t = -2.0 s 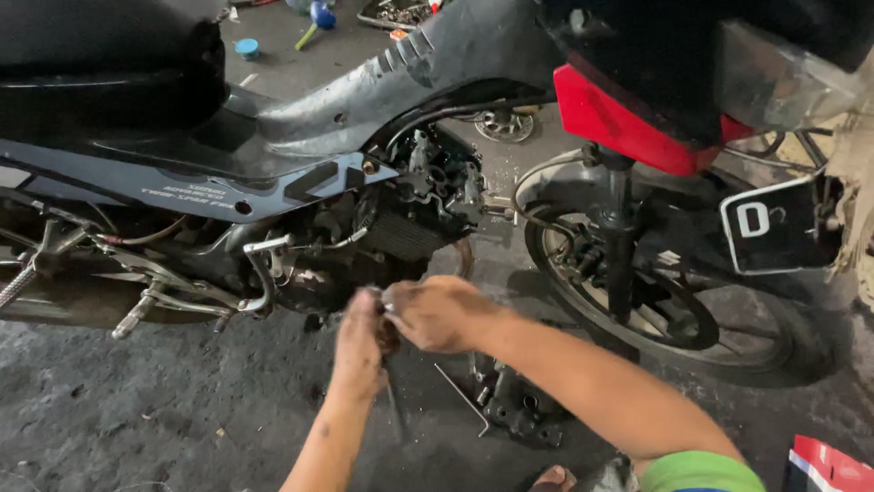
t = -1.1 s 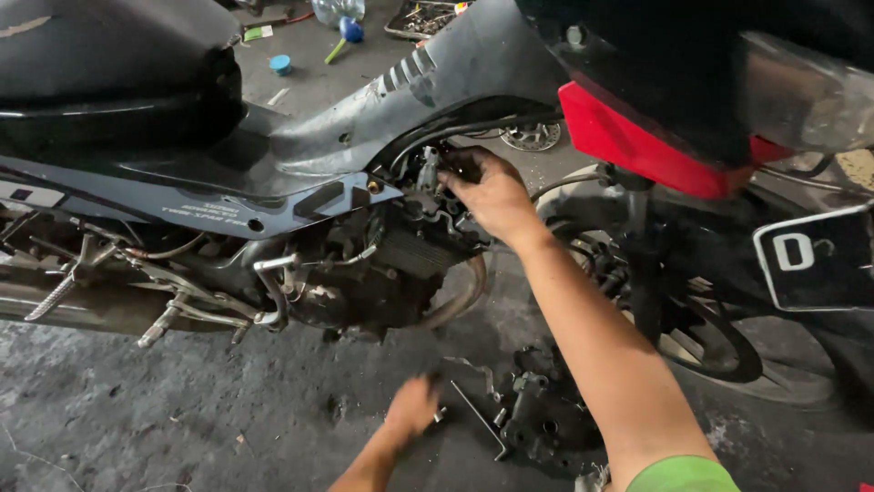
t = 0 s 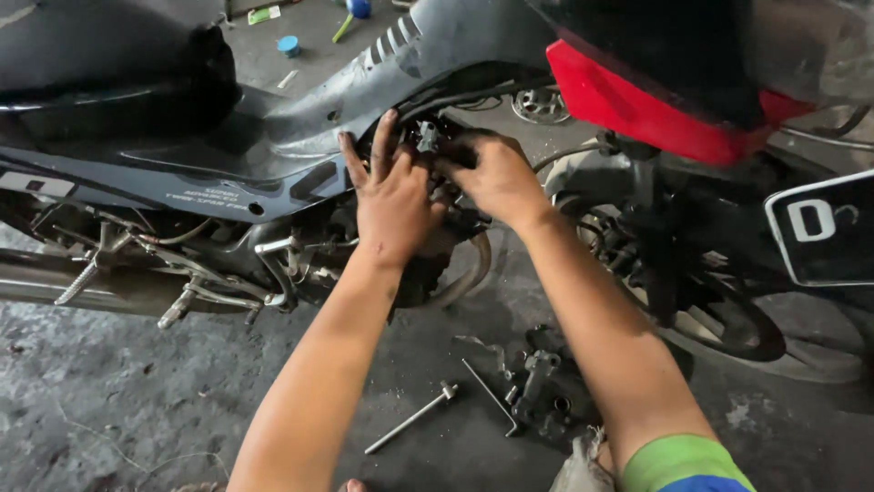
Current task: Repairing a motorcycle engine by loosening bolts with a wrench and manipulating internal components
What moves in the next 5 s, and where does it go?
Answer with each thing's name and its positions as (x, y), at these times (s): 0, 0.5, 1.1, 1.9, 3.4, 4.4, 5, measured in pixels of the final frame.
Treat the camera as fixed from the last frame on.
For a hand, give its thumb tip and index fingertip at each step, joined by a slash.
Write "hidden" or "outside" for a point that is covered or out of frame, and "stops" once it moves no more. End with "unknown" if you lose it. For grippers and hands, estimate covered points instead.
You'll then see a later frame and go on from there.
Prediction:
left hand: (436, 206)/(420, 167) (435, 204)/(418, 176) (436, 199)/(418, 171) (388, 94)/(369, 74) (414, 212)/(407, 181) (397, 193)/(345, 105) (378, 185)/(339, 103)
right hand: (436, 167)/(445, 156) (437, 169)/(437, 156) (438, 174)/(443, 151) (457, 178)/(443, 153) (448, 177)/(458, 158) (440, 170)/(444, 155) (443, 168)/(447, 152)

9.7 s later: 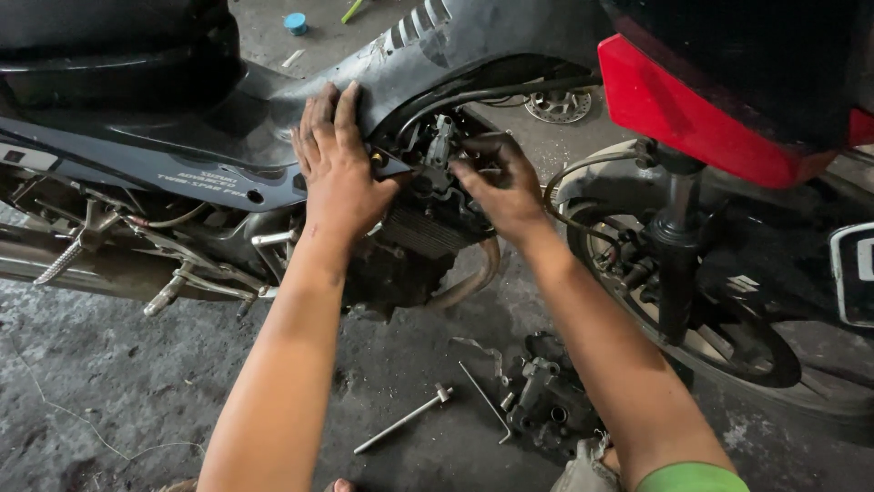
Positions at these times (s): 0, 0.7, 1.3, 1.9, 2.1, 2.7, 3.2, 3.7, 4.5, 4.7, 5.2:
small metal socket: (459, 159) (463, 161) (459, 157) (456, 158) (463, 156) (458, 159) (462, 159) (463, 163) (468, 157) (492, 147) (459, 165)
left hand: (384, 179)/(350, 85) (388, 179)/(350, 86) (387, 178)/(348, 87) (388, 176)/(348, 85) (391, 177)/(349, 87) (390, 179)/(350, 86) (382, 177)/(351, 88) (386, 180)/(351, 89) (410, 182)/(355, 86) (412, 184)/(355, 88) (404, 182)/(351, 86)
right hand: (456, 175)/(465, 149) (472, 178)/(465, 148) (458, 170)/(457, 147) (455, 174)/(461, 146) (467, 170)/(465, 134) (454, 173)/(463, 147) (460, 172)/(460, 149) (474, 176)/(464, 144) (465, 161)/(461, 135) (489, 152)/(479, 136) (458, 169)/(460, 161)

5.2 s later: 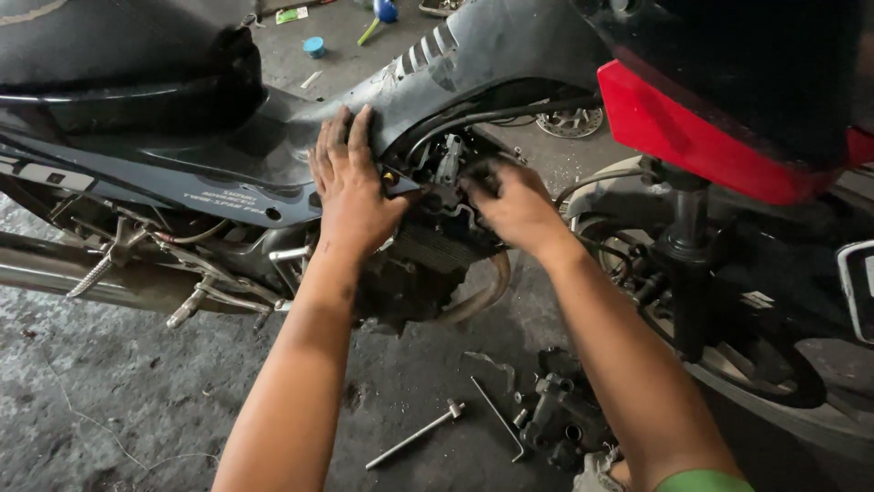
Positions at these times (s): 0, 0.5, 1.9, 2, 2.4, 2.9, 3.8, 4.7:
right hand: (468, 183)/(469, 176) (472, 168)/(476, 163) (478, 350)/(480, 354) (482, 344)/(482, 354) (461, 345)/(445, 334) (433, 157)/(440, 148) (422, 165)/(458, 156) (417, 167)/(439, 167)

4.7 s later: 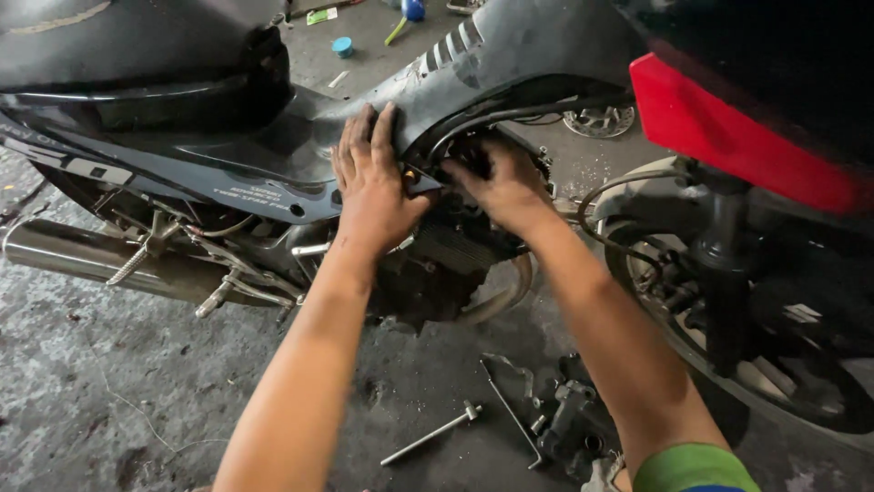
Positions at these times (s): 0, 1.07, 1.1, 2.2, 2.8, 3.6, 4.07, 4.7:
left hand: (430, 196)/(391, 104) (448, 159)/(400, 94) (448, 160)/(400, 94) (450, 163)/(401, 94) (450, 165)/(400, 96) (441, 163)/(398, 99) stops
right hand: (447, 166)/(469, 166) (460, 162)/(483, 165) (453, 159)/(483, 158) (457, 172)/(488, 170) (459, 182)/(480, 156) (462, 166)/(479, 158) (471, 171)/(469, 149) (459, 165)/(480, 154)

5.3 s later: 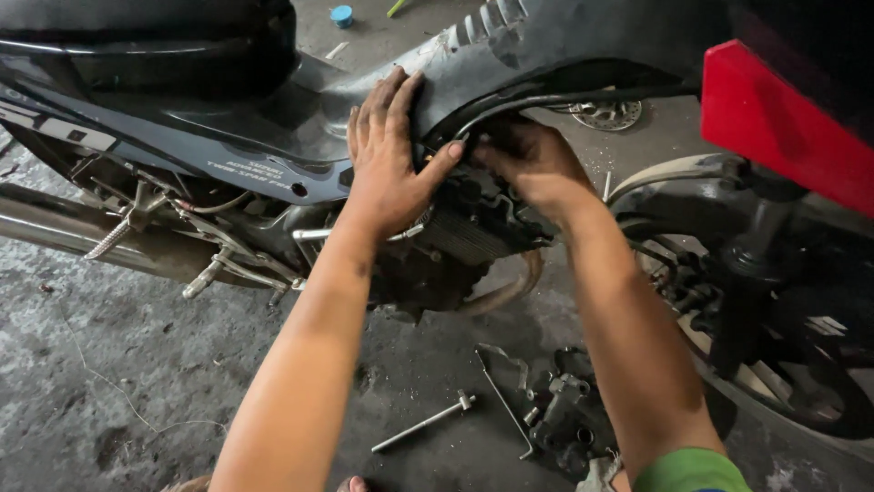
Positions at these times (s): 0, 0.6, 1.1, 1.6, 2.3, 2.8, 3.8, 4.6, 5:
right hand: (482, 164)/(480, 142) (472, 152)/(492, 147) (488, 173)/(479, 144) (472, 154)/(491, 142) (468, 151)/(500, 140) (474, 162)/(482, 145) (482, 165)/(476, 144) (478, 166)/(488, 134) (479, 162)/(480, 137)

